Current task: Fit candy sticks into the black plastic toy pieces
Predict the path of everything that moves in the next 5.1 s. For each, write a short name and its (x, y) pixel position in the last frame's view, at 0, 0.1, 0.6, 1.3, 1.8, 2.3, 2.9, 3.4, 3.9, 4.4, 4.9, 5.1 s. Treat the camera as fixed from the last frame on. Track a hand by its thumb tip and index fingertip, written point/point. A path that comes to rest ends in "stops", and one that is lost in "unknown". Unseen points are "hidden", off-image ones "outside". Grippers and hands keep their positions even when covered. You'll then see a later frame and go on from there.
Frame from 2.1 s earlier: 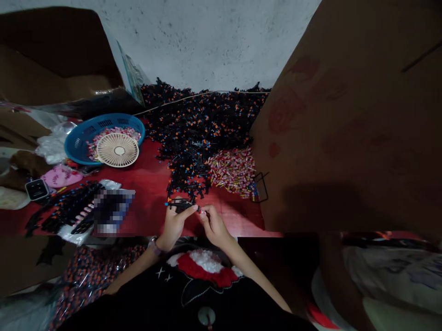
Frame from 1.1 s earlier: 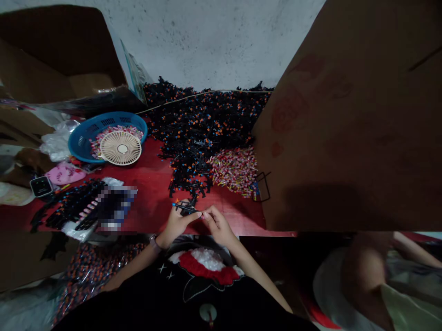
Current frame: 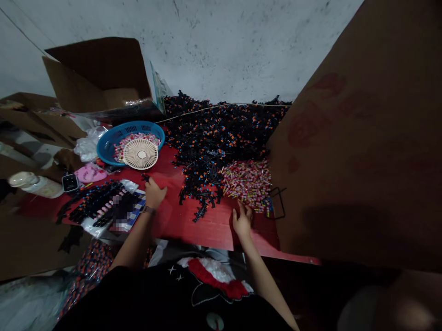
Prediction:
pink candy stick: (162, 191) (153, 185) stops
black plastic toy piece: hidden hidden (182, 203) (196, 211) (198, 206) (197, 207) (198, 207) (197, 209) (198, 212) (168, 188) (147, 173) (147, 173)
pink candy stick: hidden hidden hidden (214, 218) (217, 221) (214, 219) (215, 220) (216, 222) (219, 220) (170, 207) (144, 182) (144, 182)
left hand: (168, 187)/(161, 179) (181, 195)/(178, 186) (186, 210)/(188, 208) (201, 211)/(196, 212) (205, 206)/(196, 205) (204, 205)/(194, 206) (206, 206)/(195, 206) (205, 206)/(195, 206) (205, 208)/(196, 208) (173, 192)/(170, 187) (203, 223)/(202, 215) (201, 222)/(197, 218)
right hand: (236, 208)/(238, 201) (235, 207)/(238, 202) (240, 205)/(240, 205) (213, 218)/(217, 219) (214, 222)/(214, 219) (214, 223)/(210, 206) (215, 226)/(213, 207) (213, 222)/(209, 210) (217, 217)/(211, 214) (230, 207)/(231, 203) (239, 205)/(238, 204) (237, 208)/(238, 210)

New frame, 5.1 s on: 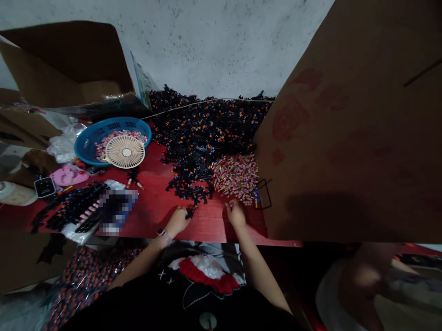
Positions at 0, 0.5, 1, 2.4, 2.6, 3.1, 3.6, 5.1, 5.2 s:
black plastic toy piece: (190, 211) (184, 206) (185, 210) (162, 192) (137, 174) (138, 174) (138, 174) (138, 174) hidden
pink candy stick: (229, 205) (206, 217) (204, 219) (171, 205) hidden hidden hidden hidden hidden
black plastic toy piece: hidden hidden hidden hidden hidden (165, 189) (184, 204) (180, 208) (180, 208)
pink candy stick: hidden hidden hidden hidden hidden hidden (225, 202) (207, 216) (208, 217)
left hand: (192, 219)/(188, 216) (196, 206)/(190, 208) (199, 208)/(192, 209) (173, 196)/(165, 197) (155, 181)/(147, 178) (167, 199)/(165, 193) (193, 210)/(187, 208) stops
right hand: (227, 203)/(227, 204) (205, 217)/(203, 216) (201, 220)/(199, 208) (225, 204)/(222, 201) (239, 201)/(241, 197) (236, 206)/(234, 201) (221, 204)/(227, 203) (202, 217)/(203, 215) (203, 217)/(205, 215)

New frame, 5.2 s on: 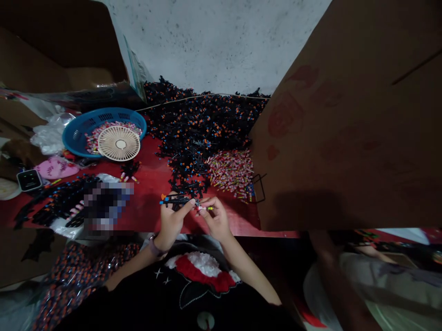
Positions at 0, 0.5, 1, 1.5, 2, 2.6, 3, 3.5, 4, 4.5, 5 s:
black plastic toy piece: (178, 200) (179, 202) (181, 202) (182, 203) (186, 202) (184, 198) (186, 201) (184, 200) (187, 199) (190, 203) (196, 208)
pink candy stick: (206, 209) (208, 208) (209, 208) (211, 208) (210, 208) (212, 209) (211, 212) (210, 210) (209, 206) (203, 207) (214, 206)
left hand: (194, 200)/(185, 201) (195, 201)/(187, 202) (195, 201)/(187, 201) (196, 201)/(190, 203) (201, 203)/(194, 204) (202, 201)/(192, 197) (203, 202)/(191, 204) (202, 203)/(192, 202) (201, 210)/(195, 195) (192, 192)/(192, 197) (192, 195)/(198, 199)
right hand: (201, 209)/(202, 208) (204, 206)/(197, 198) (205, 205)/(197, 200) (206, 206)/(200, 203) (213, 205)/(210, 209) (207, 208)/(200, 197) (207, 211)/(201, 200) (206, 210)/(198, 202) (211, 201)/(199, 201) (207, 209)/(196, 203) (205, 210)/(202, 206)

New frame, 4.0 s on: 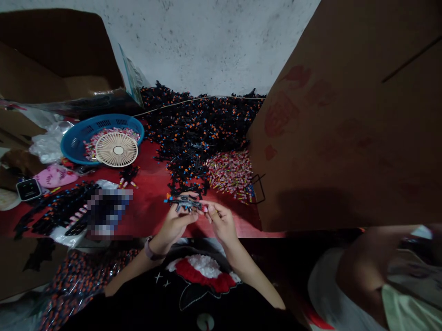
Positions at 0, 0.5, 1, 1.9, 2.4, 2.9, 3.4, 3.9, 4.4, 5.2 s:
black plastic toy piece: (185, 203) (188, 208) (194, 212) (199, 224) (203, 220) (203, 219) (204, 221) (202, 217) (197, 213) (138, 177)
pink candy stick: (207, 210) (201, 211) (213, 210) (210, 224) (220, 216) (221, 220) (218, 219) (210, 218) (207, 214) (143, 189)
left hand: (200, 214)/(194, 199) (190, 196)/(190, 201) (190, 200)/(197, 203) (193, 222)/(205, 225) (197, 223)/(207, 220) (195, 221)/(206, 222) (194, 219)/(202, 222) (192, 222)/(204, 218) (193, 218)/(195, 207) (171, 194)/(174, 188)
right hand: (209, 205)/(198, 204) (205, 213)/(194, 207) (204, 214)/(201, 210) (206, 223)/(205, 222) (219, 216)/(211, 212) (216, 220)/(214, 222) (212, 216)/(212, 221) (209, 214)/(202, 216) (207, 208)/(203, 218) (237, 201)/(237, 196)

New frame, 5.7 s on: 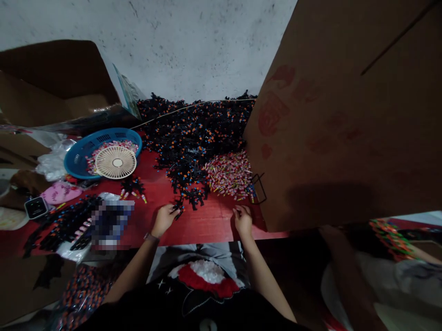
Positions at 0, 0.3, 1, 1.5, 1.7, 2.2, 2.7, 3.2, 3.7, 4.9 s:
black plastic toy piece: (177, 206) (179, 205) (176, 204) (176, 205) (176, 208) (177, 211) (179, 217) (182, 218) (141, 184) (144, 185)
pink candy stick: (237, 211) (215, 213) (194, 216) (196, 215) (197, 217) (198, 219) (204, 220) (204, 218) hidden hidden
pink candy stick: hidden hidden hidden hidden hidden hidden hidden hidden (242, 198) (204, 216)
left hand: (184, 210)/(178, 212) (191, 210)/(187, 212) (193, 205)/(185, 213) (194, 205)/(187, 211) (195, 206)/(189, 213) (195, 210)/(190, 213) (191, 212)/(190, 220) (193, 214)/(191, 218) (158, 194)/(150, 193) (190, 207)/(186, 209)
right hand: (236, 208)/(234, 208) (215, 210)/(212, 210) (193, 219)/(188, 202) (198, 219)/(191, 204) (200, 218)/(191, 205) (200, 218)/(191, 210) (203, 218)/(194, 215) (202, 216)/(194, 217) (241, 198)/(238, 196) (201, 215)/(196, 209)

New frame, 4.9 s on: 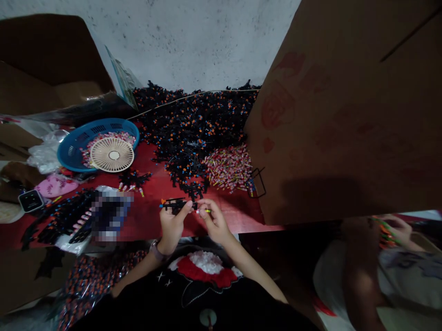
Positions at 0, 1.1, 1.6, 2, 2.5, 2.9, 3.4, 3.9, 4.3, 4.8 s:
black plastic toy piece: (176, 205) (181, 207) (165, 196) (148, 177) stops
pink candy stick: (204, 211) (205, 211) (186, 202) hidden hidden hidden hidden hidden hidden hidden
black plastic toy piece: hidden hidden hidden hidden (192, 196) (189, 204) (187, 203) (186, 208) (186, 214) (192, 223)
pink candy stick: hidden hidden hidden (234, 192) (225, 202) (219, 204) (207, 208) (204, 210) (205, 215) (209, 220)
left hand: (190, 202)/(185, 204) (200, 206)/(192, 207) (178, 195)/(168, 194) (164, 183)/(161, 179) (193, 206)/(189, 201) (199, 209)/(193, 208) (202, 209)/(194, 206) (199, 210)/(192, 209) (197, 216)/(194, 216) (202, 222)/(202, 222)
right hand: (201, 210)/(196, 203) (208, 207)/(197, 205) (204, 204)/(203, 193) (232, 193)/(231, 188) (223, 199)/(224, 202) unknown

